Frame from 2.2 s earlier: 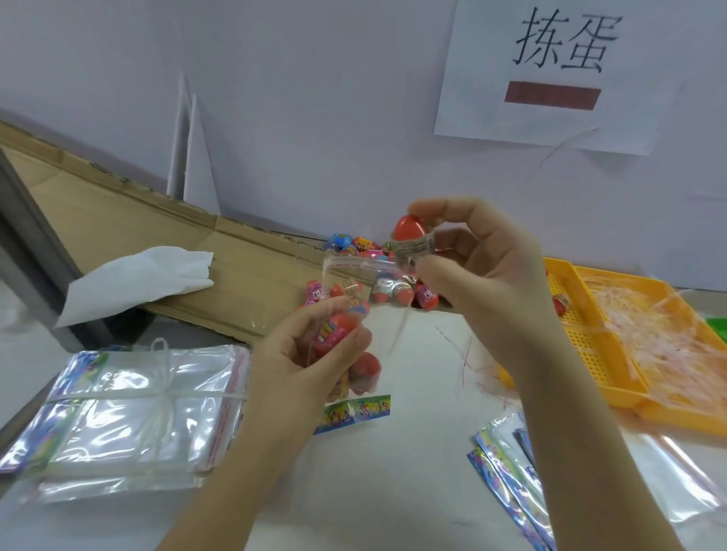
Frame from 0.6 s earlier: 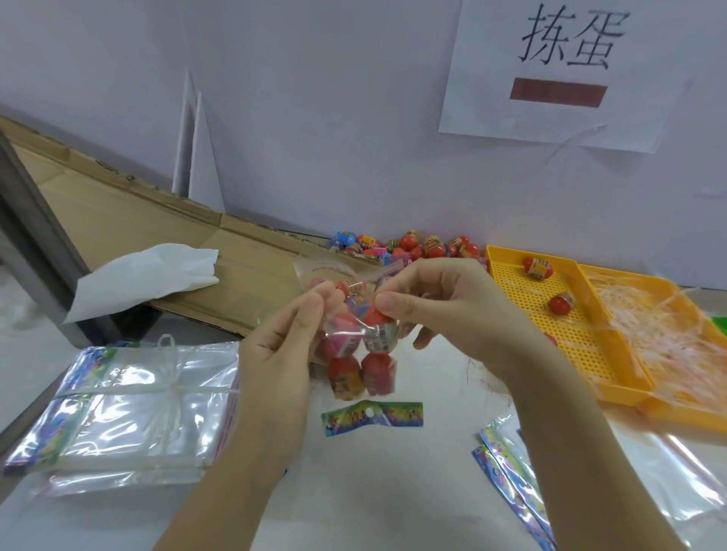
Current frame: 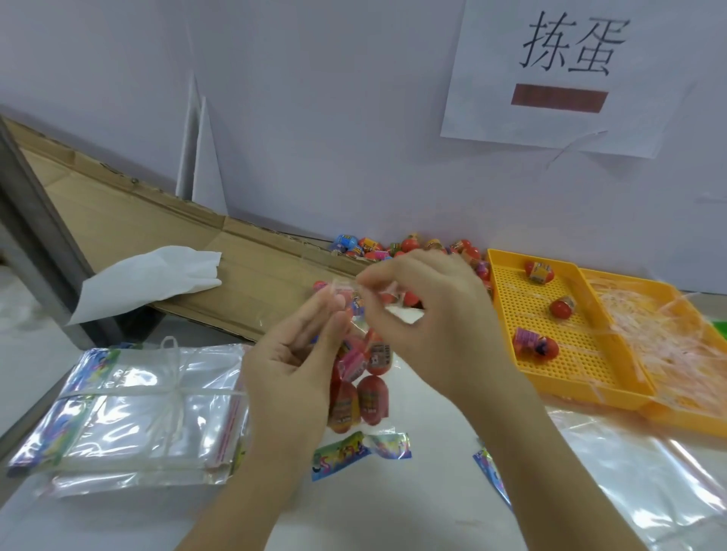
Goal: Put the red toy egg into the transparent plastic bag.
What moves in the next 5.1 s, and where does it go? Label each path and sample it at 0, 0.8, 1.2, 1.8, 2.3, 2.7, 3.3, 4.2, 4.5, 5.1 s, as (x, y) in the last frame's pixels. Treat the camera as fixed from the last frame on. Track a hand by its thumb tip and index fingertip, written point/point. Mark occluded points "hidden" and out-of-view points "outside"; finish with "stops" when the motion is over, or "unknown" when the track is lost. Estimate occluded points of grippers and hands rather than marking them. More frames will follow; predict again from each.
clear plastic bag with colorful header and toy eggs: (359, 381) (374, 393) (373, 389) (373, 383) (368, 382) (366, 376) (370, 383) (384, 371) (382, 372) (391, 373)
red toy egg with gray label: (378, 354) (396, 363) (394, 359) (391, 353) (389, 349) (383, 346) (389, 351) (404, 342) (396, 335) (412, 343)
thin pink peel-off strip: (354, 291) (423, 291) hidden hidden hidden hidden hidden hidden hidden hidden
left hand: (345, 321)/(334, 286) (360, 328)/(373, 297) unknown
right hand: (368, 285)/(361, 279) (445, 252)/(446, 256) unknown

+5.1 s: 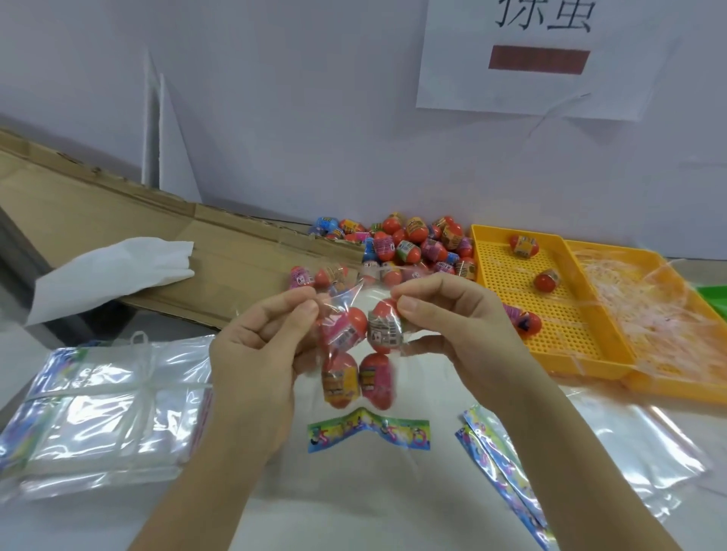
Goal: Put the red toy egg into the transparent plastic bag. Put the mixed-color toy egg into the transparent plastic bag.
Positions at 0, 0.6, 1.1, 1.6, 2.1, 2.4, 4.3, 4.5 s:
clear plastic bag with colorful header and toy eggs: (362, 358) (369, 364) (381, 377) (376, 374) (377, 351) (376, 363) hidden hidden
red toy egg with gray label: (384, 326) (389, 328) (406, 339) (400, 340) (408, 319) (416, 332) hidden hidden
left hand: (314, 311)/(323, 294) (321, 317)/(338, 289) (324, 332)/(339, 351) (339, 342)/(332, 358) (368, 335)/(364, 289) (346, 346)/(366, 324) unknown
right hand: (402, 309)/(391, 298) (406, 314)/(402, 297) (434, 311)/(436, 316) (435, 328)/(437, 328) (454, 315)/(453, 314) (460, 329)/(449, 326) unknown

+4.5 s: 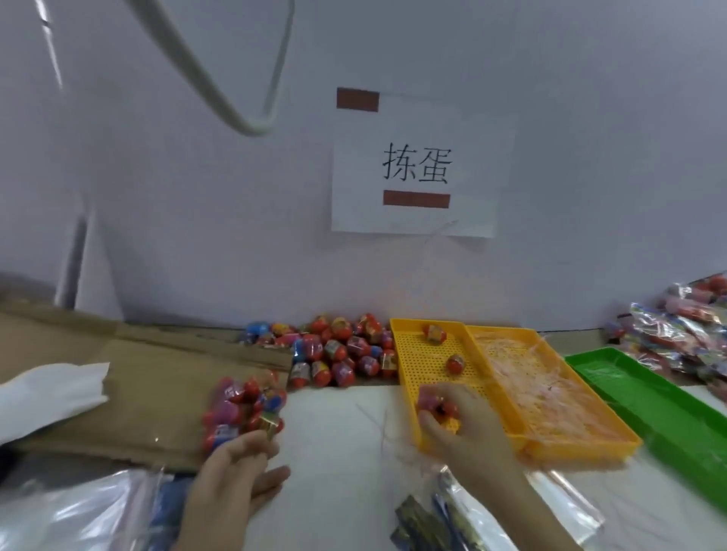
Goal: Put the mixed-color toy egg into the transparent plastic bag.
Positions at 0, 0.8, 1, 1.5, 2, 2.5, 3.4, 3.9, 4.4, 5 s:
clear plastic bag with colorful header: hidden (527, 516) (531, 506) (512, 516) (396, 541) (339, 544) (279, 483) (280, 479) (282, 475) (305, 480)

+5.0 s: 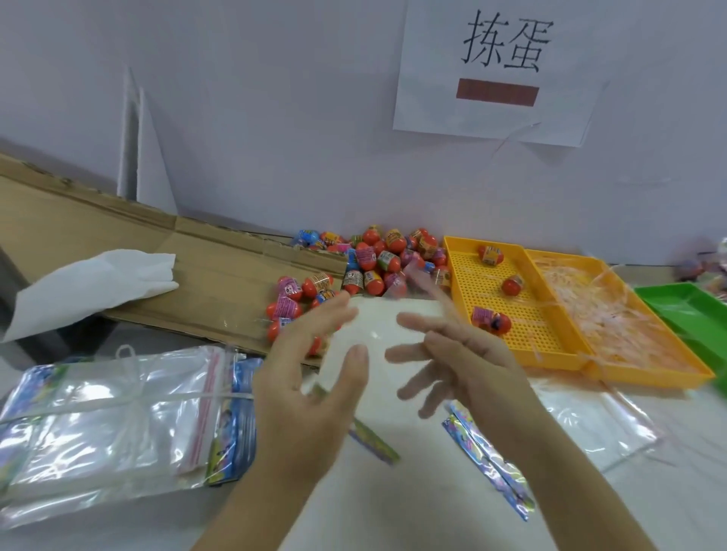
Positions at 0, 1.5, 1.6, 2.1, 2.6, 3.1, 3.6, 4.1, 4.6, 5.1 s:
clear plastic bag with colorful header: (381, 364) (347, 364) (349, 364) (337, 342) (321, 341) (298, 293) (280, 282) (354, 301) (345, 340) (330, 361)
red toy egg with green-gray label: hidden (354, 287) (350, 301) (350, 297) (311, 354) (292, 325) (283, 329) (328, 325) (329, 379) (324, 394)
red toy egg with orange label: hidden hidden hidden hidden hidden hidden (352, 291) (377, 250) (341, 289) (331, 277)
left hand: (367, 351)/(361, 300) (356, 333)/(353, 308) (358, 334)/(348, 301) (354, 325)/(339, 277) (311, 307)/(309, 282) (307, 300)/(318, 297) (288, 298)/(294, 287) (353, 339)/(336, 291) (362, 339)/(350, 305) (351, 330)/(303, 270)
right hand: (424, 335)/(398, 319) (362, 283)/(349, 263) (356, 290)/(340, 278) (352, 297)/(341, 286) (318, 267)/(302, 245) (315, 278)/(307, 273) (341, 299)/(337, 274) (364, 259)/(369, 230) (337, 287)/(343, 271) (335, 257)/(335, 258)

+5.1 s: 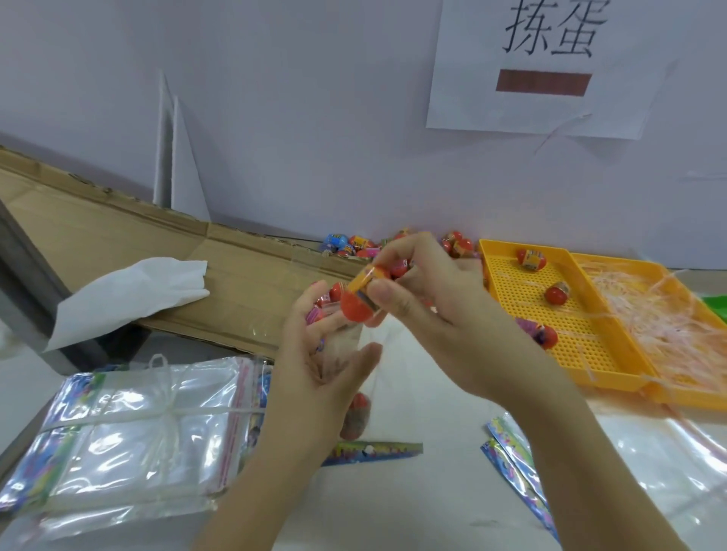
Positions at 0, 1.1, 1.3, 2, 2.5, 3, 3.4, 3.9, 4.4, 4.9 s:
clear plastic bag with colorful header: (361, 381) (401, 383) (397, 381) (373, 369) (366, 335) (367, 340) (368, 314) (327, 297) (318, 289) (365, 304)
red toy egg with green-gray label: (354, 416) (393, 415) (391, 411) (375, 399) (359, 370) (350, 379) (346, 347) (297, 337) (288, 332) (331, 344)
red toy egg with orange label: (363, 294) (397, 292) (399, 292) (380, 357) (345, 327) (376, 350) (391, 340) (342, 332) (331, 318) (381, 325)
red toy egg with blue label: hidden hidden hidden hidden hidden hidden hidden hidden (376, 293) (381, 250)
left hand: (384, 349)/(332, 281) (378, 354)/(377, 339) (388, 352)/(391, 354) (365, 333)/(360, 339) (367, 339)/(324, 280) (343, 326)/(349, 310) (398, 376)/(380, 337) (354, 330)/(345, 311) (359, 330)/(314, 281) (387, 361)/(360, 297)
right hand: (369, 274)/(367, 273) (407, 273)/(397, 271) (403, 277)/(397, 270) (374, 292)/(353, 286) (372, 323)/(373, 320) (356, 327)/(358, 324) (370, 302)/(373, 271) (373, 283)/(376, 256) (360, 292)/(358, 274) (380, 248)/(383, 229)

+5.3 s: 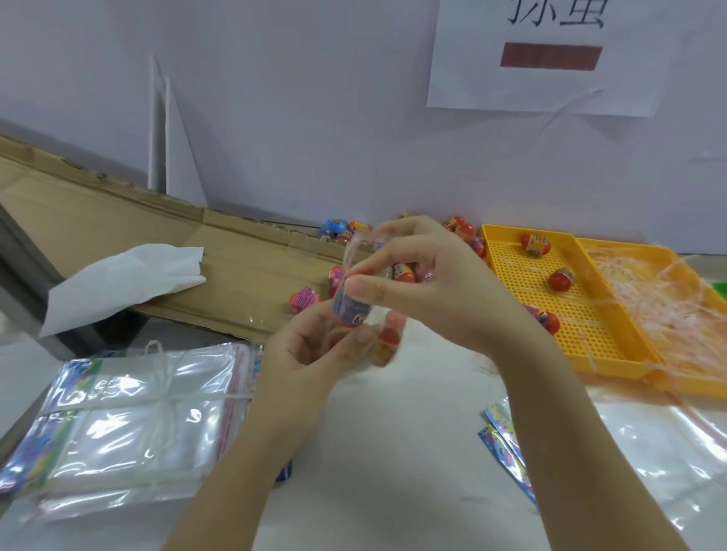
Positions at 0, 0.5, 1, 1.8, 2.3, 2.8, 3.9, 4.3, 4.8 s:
clear plastic bag with colorful header: (366, 312) (334, 307) (341, 304) (349, 318) (351, 321) (352, 323) (336, 313) (354, 324) (351, 364)
red toy egg with green-gray label: (326, 342) (328, 356) (332, 357) hidden hidden hidden (322, 364) (341, 372) (340, 408)
red toy egg with orange label: (387, 341) (362, 346) (363, 343) (371, 347) (373, 349) (374, 348) (364, 353) (385, 359) (378, 399)
red toy egg with blue label: (353, 300) (300, 314) (313, 315) (333, 320) (353, 322) (354, 323) (343, 343) (362, 339) (365, 372)
red toy egg with orange-green label: hidden (404, 260) (428, 224) (380, 259) (365, 270) (354, 269) (311, 312) (329, 340) (338, 357)
left hand: (379, 332)/(374, 306) (339, 302)/(338, 300) (341, 309)/(342, 303) (357, 325)/(352, 296) (358, 325)/(359, 295) (358, 322)/(360, 285) (332, 307)/(339, 296) (333, 300)/(332, 272) (333, 311)/(327, 277)
right hand: (342, 281)/(340, 277) (391, 257)/(382, 231) (409, 232)/(430, 201) (375, 275)/(358, 221) (365, 285)/(340, 252) (349, 290)/(343, 253) (330, 322)/(338, 302) (355, 284)/(355, 289) (335, 275)/(326, 277)

